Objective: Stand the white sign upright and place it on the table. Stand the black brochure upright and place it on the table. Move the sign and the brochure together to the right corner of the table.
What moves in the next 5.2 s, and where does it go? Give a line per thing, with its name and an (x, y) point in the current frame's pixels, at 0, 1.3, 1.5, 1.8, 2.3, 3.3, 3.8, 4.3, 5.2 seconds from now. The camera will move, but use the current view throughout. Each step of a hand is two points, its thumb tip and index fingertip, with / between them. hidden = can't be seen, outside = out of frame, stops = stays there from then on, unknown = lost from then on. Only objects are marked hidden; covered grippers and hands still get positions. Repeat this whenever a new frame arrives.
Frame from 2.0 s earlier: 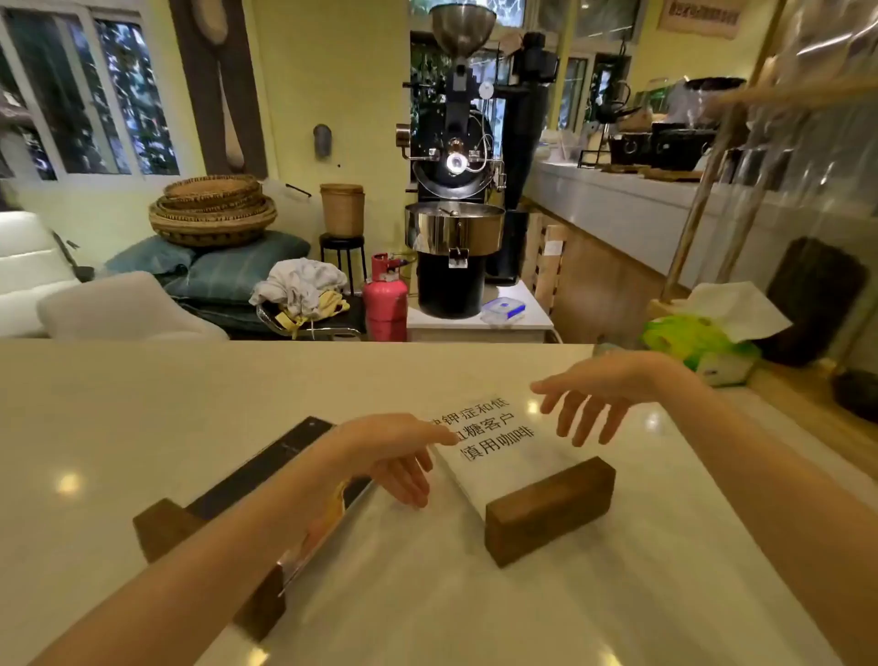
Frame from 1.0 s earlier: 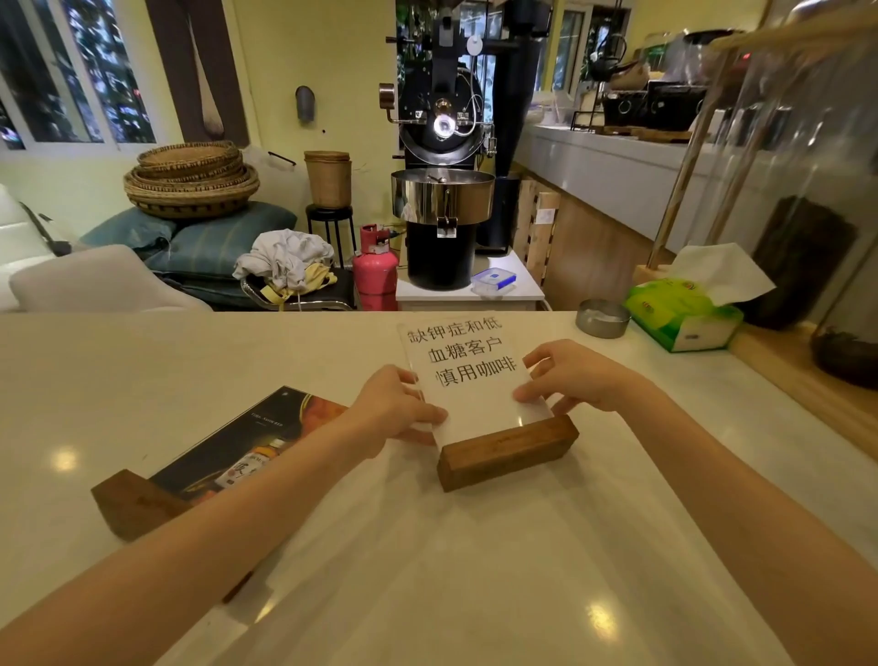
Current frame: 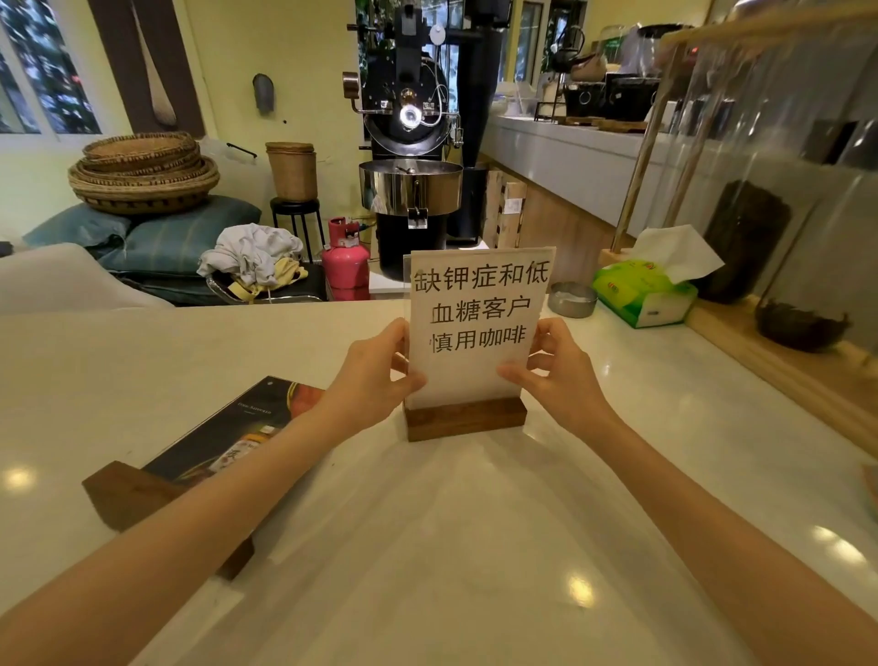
white sign with wooden base: (473, 343) (473, 339) (473, 339) (473, 339) (473, 339) (474, 343) (477, 341) (522, 340) (778, 347)
black brochure with wooden base: (222, 457) (234, 462) (235, 461) (260, 400) (286, 353) (290, 356) (294, 355) (379, 335) (643, 299)
left hand: (425, 372)/(423, 339) (204, 449)/(211, 428) (208, 451)/(209, 426) (229, 410)/(223, 381) (258, 377)/(239, 327) (286, 395)/(235, 333) (296, 391)/(238, 332) (378, 364)/(330, 309) (628, 327)/(600, 279)
right hand: (499, 359)/(522, 330) (264, 481)/(273, 479) (265, 487)/(278, 478) (299, 429)/(321, 395) (327, 389)/(342, 351) (470, 410)/(472, 410) (502, 375)/(504, 338) (556, 371)/(548, 338) (805, 387)/(810, 370)

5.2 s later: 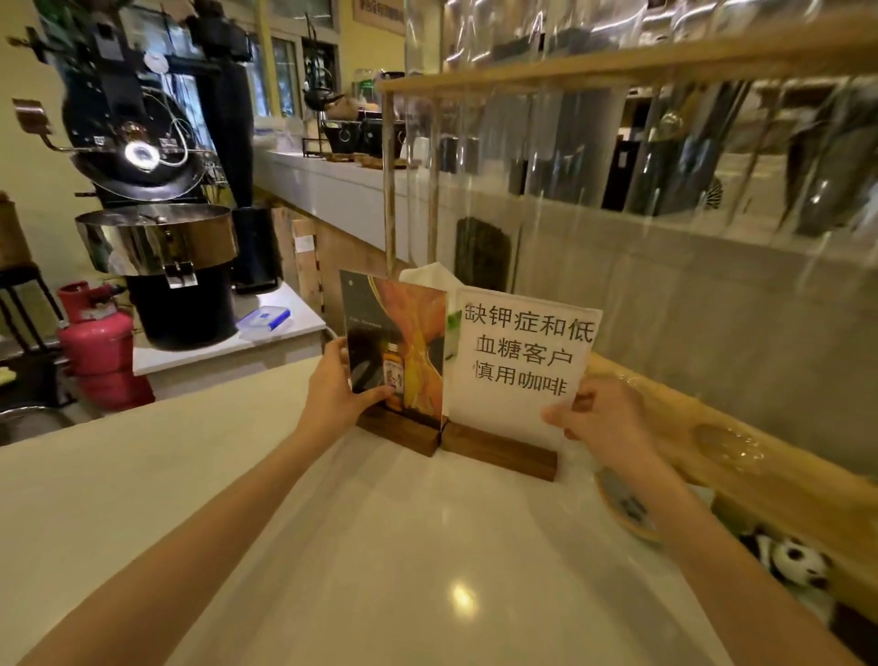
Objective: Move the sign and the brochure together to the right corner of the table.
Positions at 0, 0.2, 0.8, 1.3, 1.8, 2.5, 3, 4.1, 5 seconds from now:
white sign with wooden base: (516, 382) (543, 375) (584, 368) stops
black brochure with wooden base: (398, 357) (432, 347) (491, 332) (493, 329) (499, 326) stops
left hand: (393, 388)/(356, 340) (425, 373)/(394, 325) (485, 362)/(462, 312) (493, 368)/(463, 309) (520, 417)/(531, 397) (522, 397)/(524, 391) (490, 391)/(505, 379) (492, 423)/(496, 412) (523, 399)/(528, 395)
right hand: (543, 415)/(544, 395) (565, 408)/(569, 389) (607, 404)/(615, 373) (607, 403)/(616, 384) (621, 384)/(618, 364) (611, 316)/(618, 287) (521, 285)/(528, 282) (528, 288)/(537, 289) (555, 299)/(568, 297)

